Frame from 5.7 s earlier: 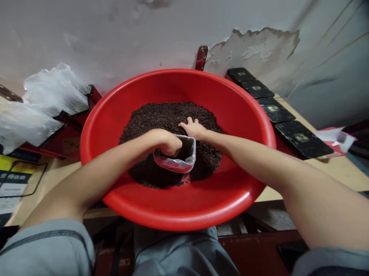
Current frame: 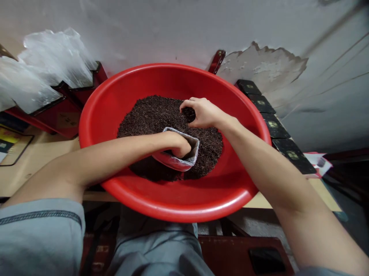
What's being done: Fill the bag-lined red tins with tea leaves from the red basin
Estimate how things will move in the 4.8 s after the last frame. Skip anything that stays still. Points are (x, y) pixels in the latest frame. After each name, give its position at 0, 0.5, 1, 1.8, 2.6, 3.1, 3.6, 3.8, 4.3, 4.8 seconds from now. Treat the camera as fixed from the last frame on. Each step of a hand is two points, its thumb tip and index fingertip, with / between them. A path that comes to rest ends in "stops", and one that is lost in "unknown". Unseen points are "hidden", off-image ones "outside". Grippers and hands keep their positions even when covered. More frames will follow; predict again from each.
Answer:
handful of dark tea leaves: (189, 114) (189, 114) (193, 114) (182, 133) hidden hidden hidden hidden hidden hidden
right hand: (189, 123)/(180, 112) (191, 124)/(181, 113) (193, 123)/(185, 112) (177, 150)/(169, 136) (174, 153)/(168, 151) (175, 140)/(158, 156) (165, 131)/(162, 150) (173, 144)/(168, 142) (182, 139)/(180, 140) (188, 109)/(190, 118)

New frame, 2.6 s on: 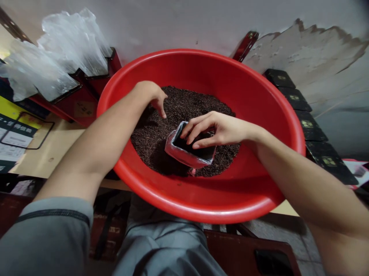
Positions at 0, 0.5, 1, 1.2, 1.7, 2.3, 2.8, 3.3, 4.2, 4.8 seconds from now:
left hand: (166, 119)/(166, 100) (167, 126)/(159, 99) (165, 123)/(160, 101) (164, 121)/(162, 102) (164, 103)/(167, 89) (198, 139)/(212, 132) (191, 156)/(195, 153) (199, 157)/(199, 151) (159, 143)/(160, 118) (161, 138)/(162, 120)
right hand: (194, 150)/(187, 148) (203, 137)/(175, 151) (188, 125)/(179, 146) (193, 140)/(185, 137) (204, 135)/(199, 136) (211, 102)/(209, 112) (209, 107)/(208, 114) (212, 112)/(214, 113) (211, 103)/(212, 111) (210, 111)/(209, 108)

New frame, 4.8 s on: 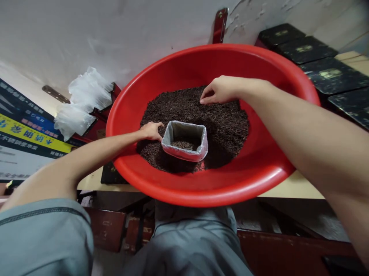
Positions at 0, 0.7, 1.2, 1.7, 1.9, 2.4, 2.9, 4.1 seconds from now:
left hand: (164, 142)/(163, 126) (167, 115)/(169, 98) (185, 141)/(193, 138) (187, 137)/(198, 121) (189, 143)/(194, 112) (156, 158)/(154, 131) (165, 161)/(165, 142) (199, 142)/(203, 138)
right hand: (198, 104)/(199, 102) (202, 101)/(202, 101) (203, 103)/(203, 102) (203, 104)/(204, 102) (202, 104)/(203, 102) (200, 103)/(201, 101) (200, 104)/(200, 101) (210, 83)/(228, 96)

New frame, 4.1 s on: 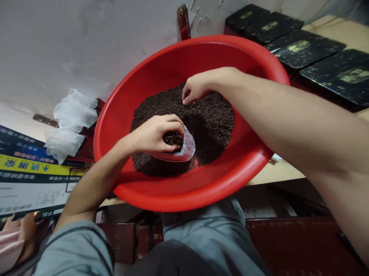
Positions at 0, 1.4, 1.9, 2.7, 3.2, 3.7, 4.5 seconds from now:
bag-lined red tin: (176, 147) (161, 152) (165, 154) (162, 148) (165, 149) (173, 145) (171, 146)
left hand: (179, 144)/(183, 139) (162, 164)/(157, 155) (165, 170)/(158, 156) (156, 163)/(140, 153) (158, 167)/(155, 157) (162, 165)/(159, 157) (154, 139)/(160, 139)
right hand: (183, 83)/(204, 91) (179, 143)/(185, 152) (186, 142)/(192, 150) (187, 165)/(194, 157) (182, 164)/(179, 152) (188, 162)/(185, 155) (161, 129)/(163, 137)

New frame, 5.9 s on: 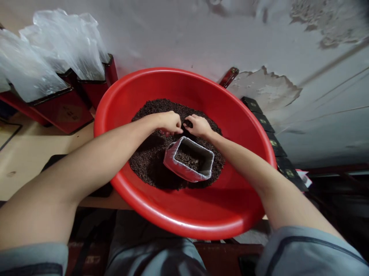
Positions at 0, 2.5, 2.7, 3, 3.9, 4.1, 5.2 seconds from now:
bag-lined red tin: (189, 160) (188, 160) (188, 160) (187, 161) (186, 161) (186, 161) (181, 161)
left hand: (179, 134)/(176, 136) (189, 138)/(179, 143) (188, 139)/(178, 143) (190, 142)/(177, 143) (192, 142)/(180, 146) stops
right hand: (184, 124)/(185, 120) (201, 154)/(204, 147) (201, 153)/(204, 146) (203, 149)/(204, 142) (192, 161)/(187, 145) (192, 156)/(189, 151) (187, 183)/(178, 164)

